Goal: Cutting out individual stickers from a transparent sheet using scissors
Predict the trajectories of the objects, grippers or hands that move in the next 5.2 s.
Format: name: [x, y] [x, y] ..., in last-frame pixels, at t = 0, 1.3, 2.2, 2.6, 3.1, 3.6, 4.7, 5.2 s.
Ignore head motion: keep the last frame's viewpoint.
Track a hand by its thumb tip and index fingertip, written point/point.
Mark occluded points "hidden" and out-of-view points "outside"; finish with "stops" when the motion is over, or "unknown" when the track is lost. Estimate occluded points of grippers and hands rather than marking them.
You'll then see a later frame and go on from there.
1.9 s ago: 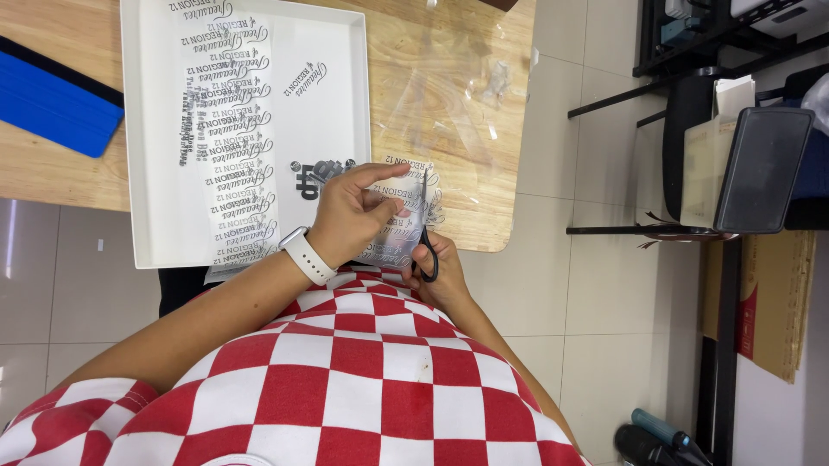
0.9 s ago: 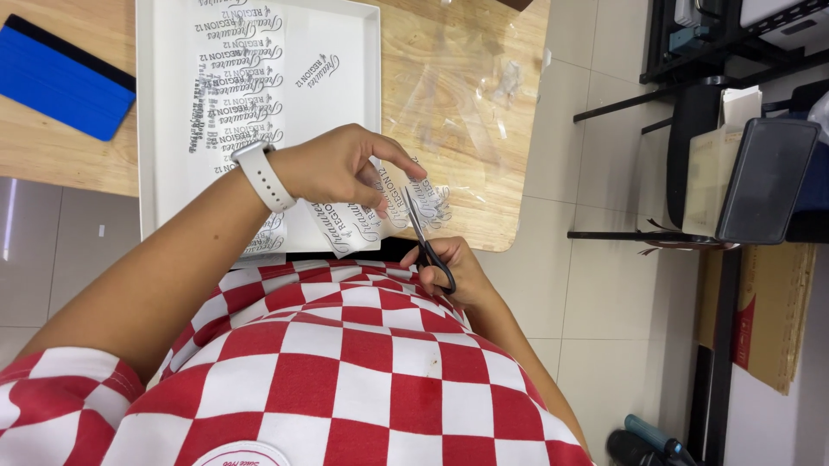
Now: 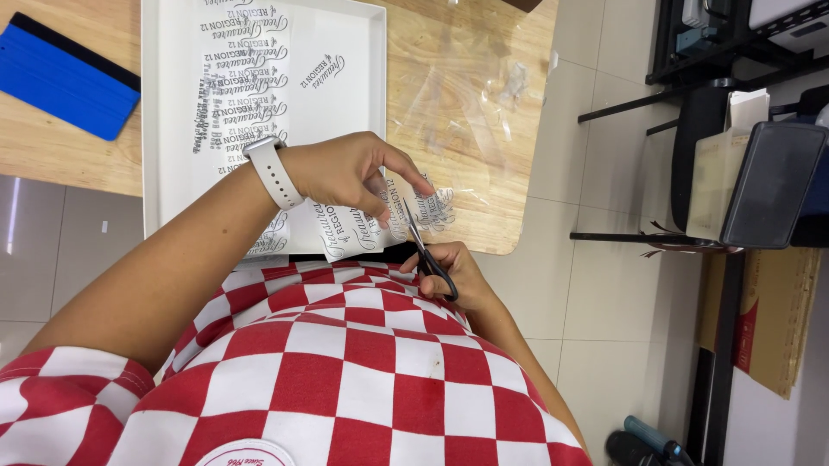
black-handled scissors: [425, 255] [422, 253] [424, 243] [443, 246] [489, 173] [422, 191] [416, 189] [426, 185]
transparent printed sticker sheet: [369, 220] [372, 226] [389, 224] [392, 218] [412, 157] [380, 89] [404, 114] [409, 126]
left hand: [381, 220]/[427, 196] [387, 226]/[432, 204] [400, 230]/[429, 201] [392, 224]/[430, 193] [403, 151]/[382, 94] [383, 107]/[386, 121] [397, 122]/[401, 119] [414, 145]/[414, 146]
right hand: [421, 289]/[408, 270] [406, 287]/[408, 268] [406, 267]/[411, 261] [427, 274]/[431, 261] [437, 170]/[459, 164] [388, 220]/[396, 196] [391, 218]/[391, 197] [416, 204]/[397, 195]

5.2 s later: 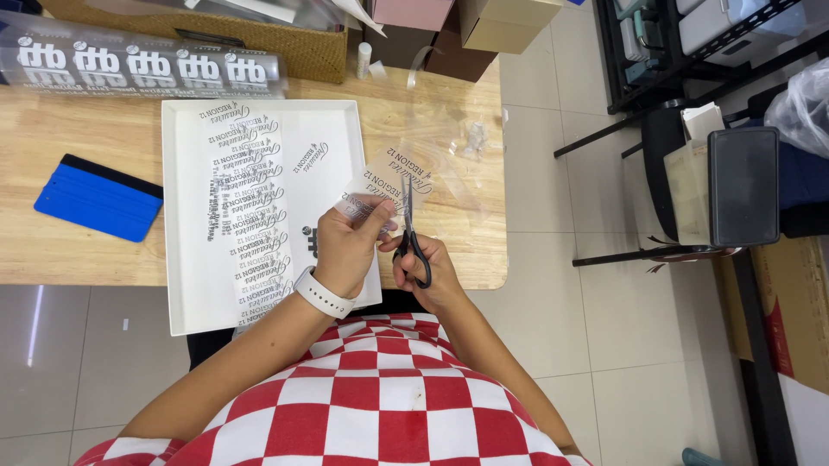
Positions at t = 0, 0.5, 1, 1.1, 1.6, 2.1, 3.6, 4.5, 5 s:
black-handled scissors: [409, 234] [409, 234] [404, 242] [402, 242] [407, 246] [405, 252] [412, 253] [411, 281] [401, 269]
transparent printed sticker sheet: [385, 189] [387, 196] [381, 188] [381, 189] [382, 191] [386, 195] [398, 224] [373, 214] [382, 218]
left hand: [391, 203]/[392, 204] [396, 208]/[393, 211] [384, 200]/[378, 202] [385, 202]/[378, 202] [378, 195]/[380, 198] [379, 198]/[379, 195] [399, 235]/[394, 232] [377, 233]/[383, 207] [387, 237]/[392, 213]
right hand: [402, 252]/[387, 247] [394, 250]/[395, 255] [387, 264]/[382, 255] [386, 265]/[382, 254] [392, 271]/[387, 257] [394, 277]/[387, 263] [389, 270]/[397, 271] [406, 293]/[389, 296] [385, 288]/[382, 279]

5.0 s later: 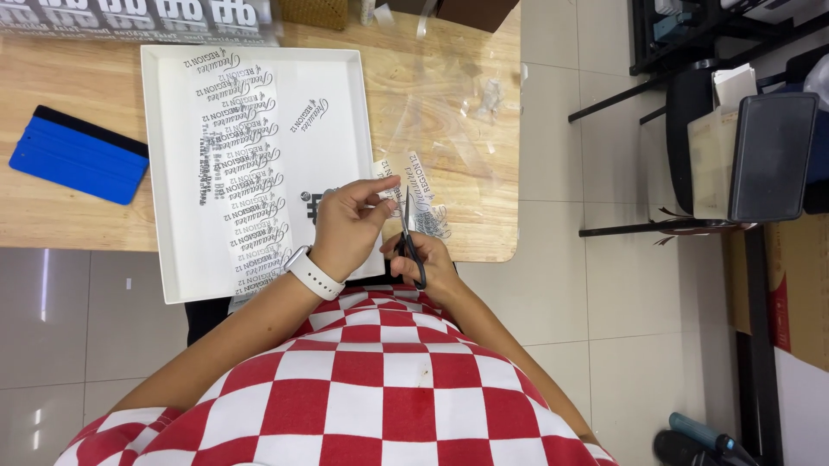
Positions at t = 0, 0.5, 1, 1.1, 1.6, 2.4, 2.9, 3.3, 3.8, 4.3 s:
transparent printed sticker sheet: [386, 184] [385, 183] [400, 188] [399, 188] [395, 185] [386, 190] [384, 195] [383, 195] stops
left hand: [391, 205]/[397, 179] [391, 203]/[395, 175] [385, 199]/[392, 168] [384, 198]/[392, 169] [392, 206]/[374, 178] [395, 207]/[392, 184] [386, 210]/[393, 175] [387, 210]/[394, 175] [378, 212]/[387, 184] [373, 217]/[391, 184]
right hand: [388, 259]/[385, 248] [392, 254]/[387, 249] [392, 263]/[386, 255] [393, 265]/[388, 255] [415, 253]/[394, 251] [396, 259]/[391, 254] [395, 272]/[392, 256] [393, 274]/[394, 255] [399, 279]/[398, 261] [402, 286]/[400, 267]

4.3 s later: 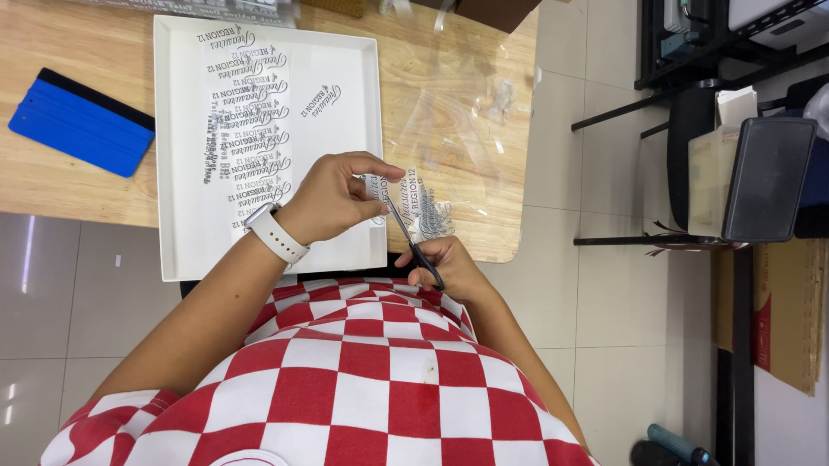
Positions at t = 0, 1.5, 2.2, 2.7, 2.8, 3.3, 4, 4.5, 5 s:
black-handled scissors: [413, 247] [413, 244] [405, 249] [440, 247] [468, 239] [484, 226] [484, 165] [458, 188] [455, 190]
transparent printed sticker sheet: [391, 193] [404, 212] [386, 214] [364, 191] [378, 198] [410, 221] [420, 156] [431, 146] [433, 148]
left hand: [381, 209]/[401, 177] [399, 231]/[417, 188] [392, 237]/[406, 196] [351, 213]/[366, 171] [371, 222]/[387, 179] [404, 244]/[435, 156] [437, 155]/[431, 162] [456, 152]/[449, 155] [455, 154]/[450, 156]
right hand: [404, 280]/[402, 262] [392, 271]/[397, 255] [384, 274]/[389, 261] [425, 267]/[421, 262] [457, 250]/[443, 248] [447, 237]/[456, 228] [443, 163]/[455, 153] [434, 216]/[435, 189] [430, 215]/[435, 197]

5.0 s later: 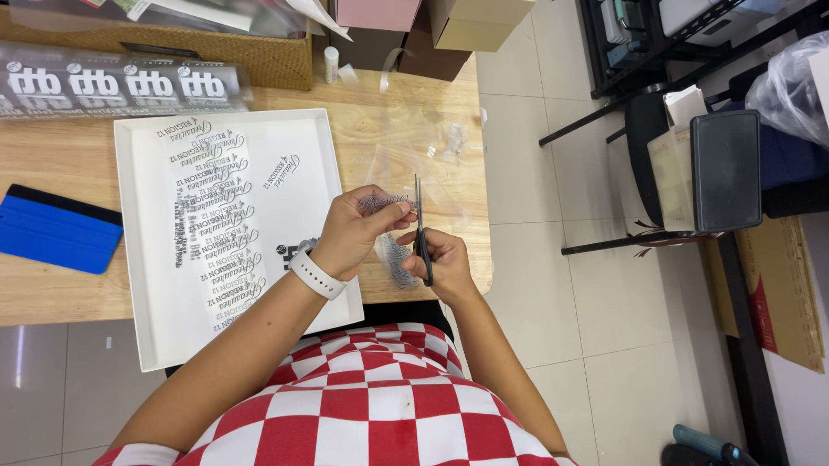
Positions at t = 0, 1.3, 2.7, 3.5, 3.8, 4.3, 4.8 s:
black-handled scissors: [421, 234] [412, 251] [419, 242] [420, 244] [417, 245] [418, 246] [411, 255]
left hand: [409, 207]/[405, 210] [390, 209]/[379, 189] [399, 228]/[398, 212] [400, 229]/[401, 213] [400, 229]/[400, 212] [395, 216]/[392, 207] [392, 210]/[380, 198]
right hand: [400, 263]/[403, 243] [398, 281]/[398, 261] [416, 260]/[401, 256] [412, 266]/[401, 259] [404, 264]/[399, 259] [401, 266]/[399, 258] [399, 275]/[391, 267]

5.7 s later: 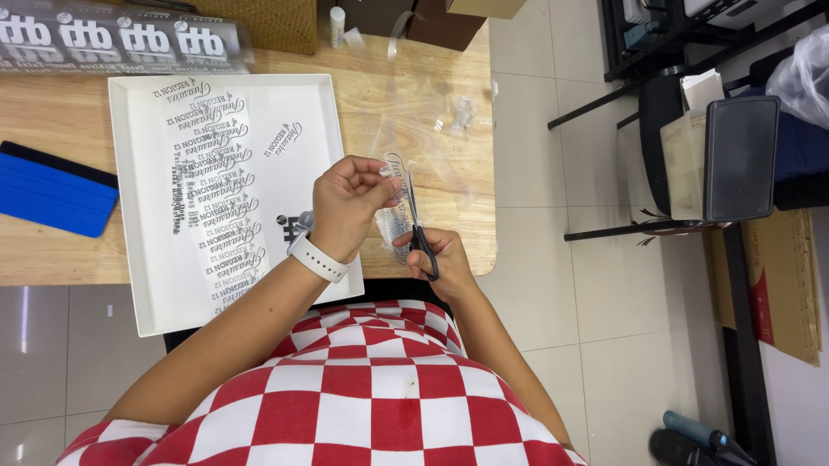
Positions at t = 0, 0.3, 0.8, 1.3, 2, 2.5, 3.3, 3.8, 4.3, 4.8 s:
black-handled scissors: [417, 230] [417, 230] [415, 232] [414, 234] [423, 229] [419, 226] [414, 222] [435, 227] [423, 227] [423, 228]
transparent printed sticker sheet: [396, 179] [397, 178] [396, 177] [395, 183] [413, 205] [424, 200] [419, 195] [401, 198] [413, 214] [410, 210]
left hand: [397, 181]/[386, 171] [398, 181]/[387, 169] [390, 176]/[387, 165] [395, 174]/[390, 166] [408, 197]/[403, 192] [413, 203]/[409, 200] [411, 202]/[407, 197] [398, 181]/[396, 174] [412, 196]/[405, 194] [410, 190]/[406, 186]
right hand: [402, 254]/[398, 242] [401, 255]/[399, 244] [397, 259]/[397, 246] [396, 264]/[397, 248] [422, 251]/[400, 244] [418, 245]/[396, 240] [396, 233]/[391, 235] [414, 253]/[417, 237] [397, 255]/[401, 230] [398, 256]/[400, 236]

